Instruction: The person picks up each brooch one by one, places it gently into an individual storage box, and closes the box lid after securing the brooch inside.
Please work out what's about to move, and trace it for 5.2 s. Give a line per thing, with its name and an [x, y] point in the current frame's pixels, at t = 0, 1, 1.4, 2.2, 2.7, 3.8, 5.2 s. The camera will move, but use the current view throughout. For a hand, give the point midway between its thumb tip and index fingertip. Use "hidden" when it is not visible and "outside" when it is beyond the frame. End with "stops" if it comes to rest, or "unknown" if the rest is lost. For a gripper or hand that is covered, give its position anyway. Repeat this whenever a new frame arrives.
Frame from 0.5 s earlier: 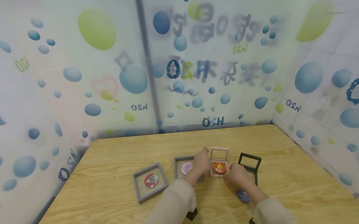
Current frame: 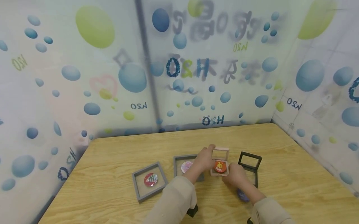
round purple brooch: [243, 195] [243, 195] [243, 195] [243, 195] [243, 195] [244, 193] [247, 175]
left hand: [212, 154] [214, 166] [215, 169] [215, 170] [215, 169] [237, 193] [240, 173]
right hand: [223, 178] [225, 178] [224, 178] [223, 178] [225, 179] [244, 198] [250, 179]

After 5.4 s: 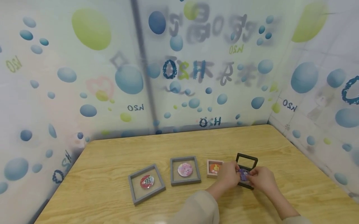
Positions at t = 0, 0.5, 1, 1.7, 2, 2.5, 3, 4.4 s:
left hand: [236, 173] [236, 175] [236, 179] [236, 179] [235, 175] [236, 163] [236, 163] [238, 175]

